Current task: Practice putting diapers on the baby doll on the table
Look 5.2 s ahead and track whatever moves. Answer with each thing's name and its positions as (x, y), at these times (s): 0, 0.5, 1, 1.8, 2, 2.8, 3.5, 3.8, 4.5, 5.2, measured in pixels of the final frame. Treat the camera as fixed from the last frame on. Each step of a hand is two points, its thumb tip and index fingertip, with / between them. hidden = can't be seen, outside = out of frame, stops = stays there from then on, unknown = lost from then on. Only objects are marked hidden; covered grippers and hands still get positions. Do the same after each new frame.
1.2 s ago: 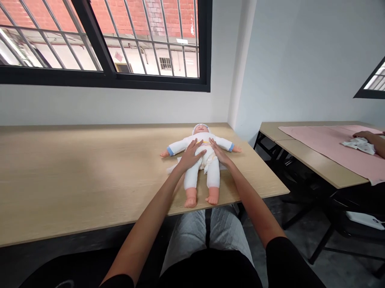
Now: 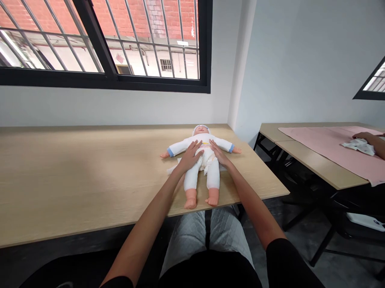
right hand: (211, 146)/(207, 140) (209, 146)/(206, 145) (206, 149)/(207, 150) (207, 148)/(207, 150) (207, 148)/(207, 150) (207, 148)/(209, 150) (220, 164)/(222, 163) (223, 158)/(224, 156) (224, 154)/(225, 151) (226, 154)/(226, 151)

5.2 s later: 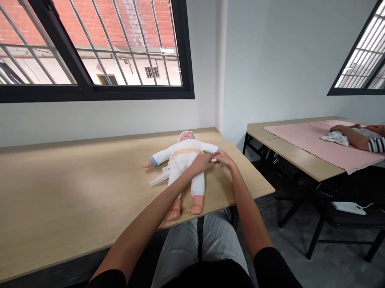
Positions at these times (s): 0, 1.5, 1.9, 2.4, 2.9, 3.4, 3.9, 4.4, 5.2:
white disposable diaper: (188, 158) (181, 159) (180, 159) (180, 159) (183, 159) (181, 160) (181, 160) (179, 160) (186, 160)
left hand: (212, 162)/(212, 163) (206, 152)/(205, 157) (206, 152)/(205, 149) (206, 163)/(203, 165) (206, 165)/(204, 168) (208, 162)/(205, 164) (206, 160)/(204, 161) (203, 158)/(200, 155) (162, 157)/(162, 156)
right hand: (213, 159)/(213, 155) (210, 151)/(209, 146) (205, 154)/(206, 154) (202, 153)/(203, 154) (199, 154)/(199, 154) (200, 155)/(199, 154) (202, 156)/(201, 154) (203, 154)/(203, 155) (205, 152)/(205, 157)

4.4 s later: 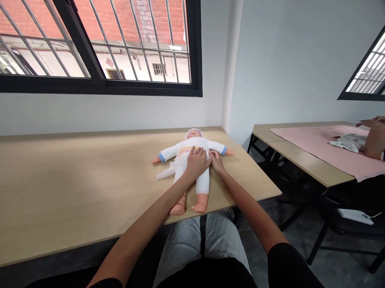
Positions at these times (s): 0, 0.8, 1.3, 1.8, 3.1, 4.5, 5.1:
white disposable diaper: (186, 156) (193, 156) (193, 157) (193, 157) (189, 159) (191, 156) (193, 159)
left hand: (210, 156)/(207, 153) (170, 152)/(170, 151) (172, 167)/(170, 166) (172, 161)/(169, 163) (166, 157)/(165, 157) (173, 152)/(171, 152) (190, 148)/(188, 150)
right hand: (209, 151)/(209, 153) (212, 150)/(211, 155) (214, 149)/(211, 154) (214, 149)/(211, 153) (175, 159)/(177, 158) (191, 140)/(189, 139) (191, 155)/(191, 147)

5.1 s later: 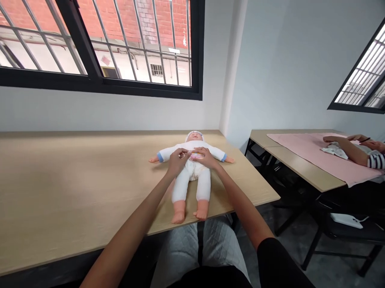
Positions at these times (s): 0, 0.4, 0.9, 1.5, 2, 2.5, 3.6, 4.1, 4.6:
left hand: (191, 152)/(189, 154) (191, 153)/(190, 155) (188, 154)/(187, 152) (186, 154)/(185, 153) (190, 154)/(187, 153) (188, 154)/(186, 152) (162, 153)/(163, 154) unknown
right hand: (192, 158)/(191, 151) (210, 147)/(206, 149) (212, 151)/(210, 156) (212, 151)/(210, 156) (211, 151)/(210, 156) (211, 151)/(210, 157) (219, 151)/(217, 154) (220, 151)/(217, 154) (216, 150)/(216, 154)

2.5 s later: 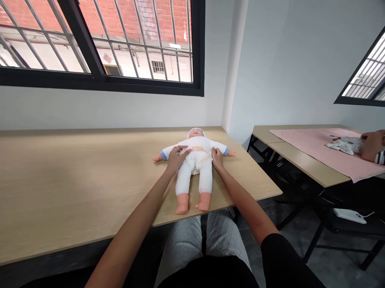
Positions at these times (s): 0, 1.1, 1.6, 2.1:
left hand: (190, 150)/(188, 148) (165, 149)/(165, 150) unknown
right hand: (213, 147)/(212, 153) (221, 147)/(219, 150) (221, 147)/(219, 150) (217, 146)/(218, 150)

